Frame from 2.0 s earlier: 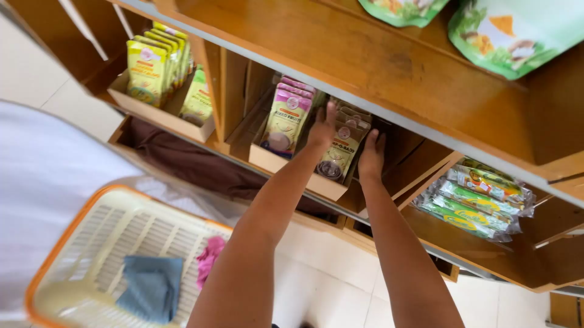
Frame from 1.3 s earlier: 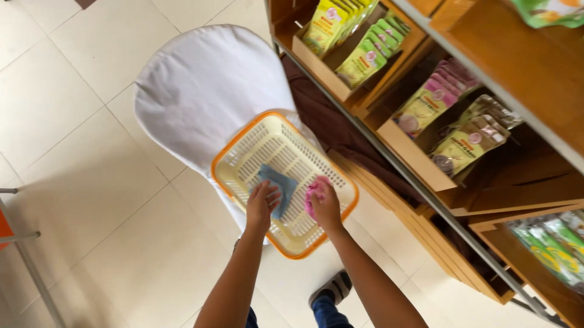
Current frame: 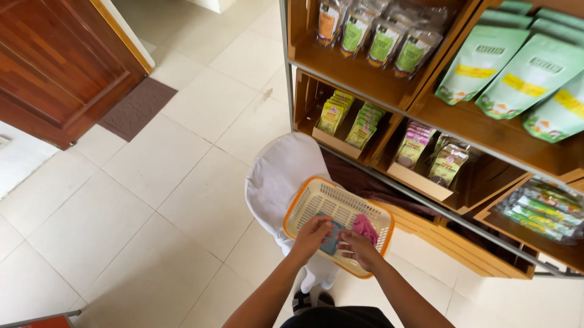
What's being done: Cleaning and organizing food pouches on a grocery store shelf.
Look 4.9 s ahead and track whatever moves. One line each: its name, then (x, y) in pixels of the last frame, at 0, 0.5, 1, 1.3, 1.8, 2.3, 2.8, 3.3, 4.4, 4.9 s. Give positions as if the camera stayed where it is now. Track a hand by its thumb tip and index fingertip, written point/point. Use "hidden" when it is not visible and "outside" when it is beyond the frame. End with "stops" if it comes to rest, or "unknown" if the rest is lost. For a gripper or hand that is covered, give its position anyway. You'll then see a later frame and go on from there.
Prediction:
left hand: (328, 221)/(331, 218) (323, 214)/(327, 209) (258, 180)/(266, 177) (258, 175)/(265, 172) (279, 152)/(284, 146) (286, 152)/(289, 148) (282, 143)/(286, 148) (254, 132)/(258, 137) (218, 108)/(221, 113) (217, 115)/(224, 112)
right hand: (345, 232)/(339, 231) (363, 226)/(356, 223) (312, 192)/(309, 189) (302, 192)/(299, 191) (307, 179)/(306, 178) (292, 166)/(292, 165) (280, 175)/(280, 172) (254, 169)/(255, 164) (208, 142)/(210, 142) (205, 152)/(209, 154)

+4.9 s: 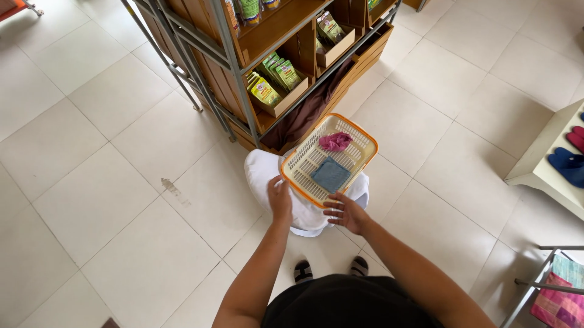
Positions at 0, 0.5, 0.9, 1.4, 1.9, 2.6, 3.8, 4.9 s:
pink cloth: (335, 142) (335, 142) (335, 142) (335, 142) (335, 142) (335, 142) (335, 142) (324, 136)
left hand: (284, 183)/(277, 178) (376, 174)/(377, 171) (423, 159)/(421, 157) (412, 117)/(409, 117) (388, 59)/(383, 59) (370, 58)/(365, 60) (362, 139)/(356, 142) (327, 134)/(320, 137)
right hand: (336, 192)/(327, 198) (387, 167)/(371, 173) (449, 156)/(431, 160) (452, 116)/(436, 122) (430, 61)/(417, 69) (398, 41)/(390, 53) (356, 123)/(354, 132) (328, 121)/(325, 135)

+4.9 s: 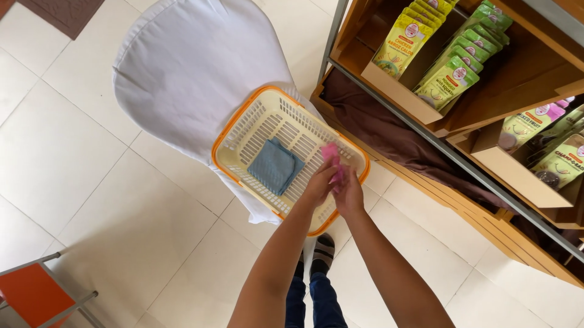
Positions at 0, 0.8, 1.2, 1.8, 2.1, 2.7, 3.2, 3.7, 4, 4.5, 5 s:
blue cloth: (276, 167) (276, 162) (311, 170) (352, 262) (373, 305) (468, 289) (545, 260) (479, 196) (453, 123) (454, 63) (448, 43)
pink cloth: (335, 165) (319, 164) stops
bunch of green food pouches: (447, 84) (447, 84) (447, 84) (447, 84) (447, 84) (447, 84) (447, 84) (447, 84) (447, 84) (447, 84) (459, 70)
left hand: (332, 166)/(332, 157) (286, 180)/(274, 167) (304, 181)/(301, 178) (318, 252)/(331, 237) (322, 222)/(327, 201) (450, 259)/(438, 235) (498, 248)/(495, 217) (459, 205)/(442, 178) (421, 128)/(421, 114) (431, 76)/(425, 58) (434, 41)/(428, 33)
right hand: (355, 168)/(337, 166) (344, 178)/(329, 176) (346, 185)/(332, 184) (364, 232)/(355, 213) (388, 261)/(376, 235) (465, 242)/(446, 212) (490, 212)/(459, 200) (459, 179)/(431, 180) (446, 139)/(439, 131) (461, 95)/(477, 83) (472, 51)/(478, 49)

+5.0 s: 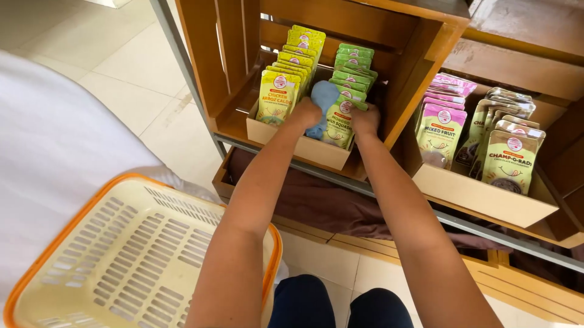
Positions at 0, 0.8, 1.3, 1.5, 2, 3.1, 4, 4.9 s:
blue cloth: (322, 102) (285, 149) (227, 322) outside outside outside outside outside
bunch of green food pouches: (341, 121) (327, 164) outside outside outside outside outside outside
left hand: (315, 106)/(309, 102) (287, 157)/(286, 140) outside/(232, 299) outside unknown
right hand: (351, 105)/(357, 103) (349, 148)/(356, 147) (355, 311)/(353, 299) outside outside outside outside (239, 322)/(251, 310)

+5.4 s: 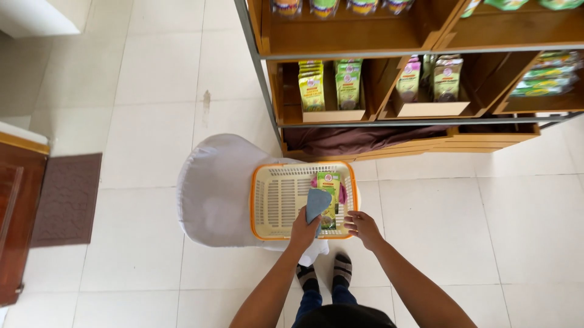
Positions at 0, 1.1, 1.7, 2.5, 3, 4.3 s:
blue cloth: (318, 205) (373, 201) (369, 148) (325, 64) (333, 84) (341, 141)
bunch of green food pouches: (348, 90) (348, 90) (348, 90) (348, 90) (350, 73) (368, 142)
left hand: (319, 216)/(312, 207) (370, 201)/(352, 182) (374, 140)/(368, 134) (340, 77)/(333, 71) (340, 66)/(331, 68) (355, 149)/(349, 146)
right hand: (354, 216)/(348, 213) (440, 198)/(429, 194) (384, 132)/(381, 123) (353, 53)/(364, 40) (345, 41)/(348, 39) (374, 135)/(372, 130)

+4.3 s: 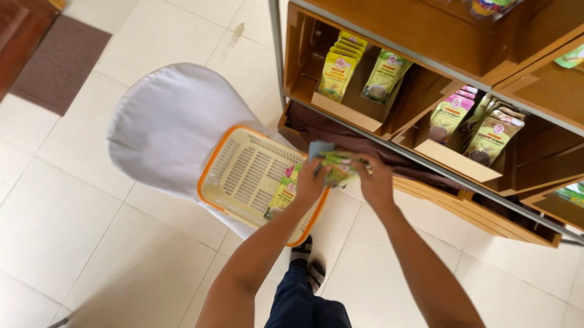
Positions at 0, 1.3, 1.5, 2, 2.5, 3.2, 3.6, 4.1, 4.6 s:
blue cloth: (319, 152) (258, 150) (256, 147) (281, 194) (345, 209) (363, 142) (382, 76) (378, 28) (376, 55)
bunch of green food pouches: (339, 169) (275, 157) (275, 156) (277, 163) stops
bunch of green food pouches: (384, 77) (384, 77) (384, 77) (384, 77) (384, 77) (384, 77) (384, 77) (401, 50) (400, 49)
left hand: (329, 168)/(326, 162) (262, 158)/(263, 155) (262, 155)/(264, 150) (285, 195)/(288, 191) (352, 209)/(351, 198) (376, 147)/(372, 133) (388, 94)/(387, 78) (396, 48)/(385, 36) (397, 37)/(385, 31)
right hand: (355, 164)/(355, 158) (293, 161)/(295, 157) (295, 165)/(299, 160) (316, 204)/(314, 196) (385, 222)/(378, 212) (397, 147)/(395, 137) (401, 91)/(412, 80) (407, 63)/(423, 47) (413, 67)/(424, 53)

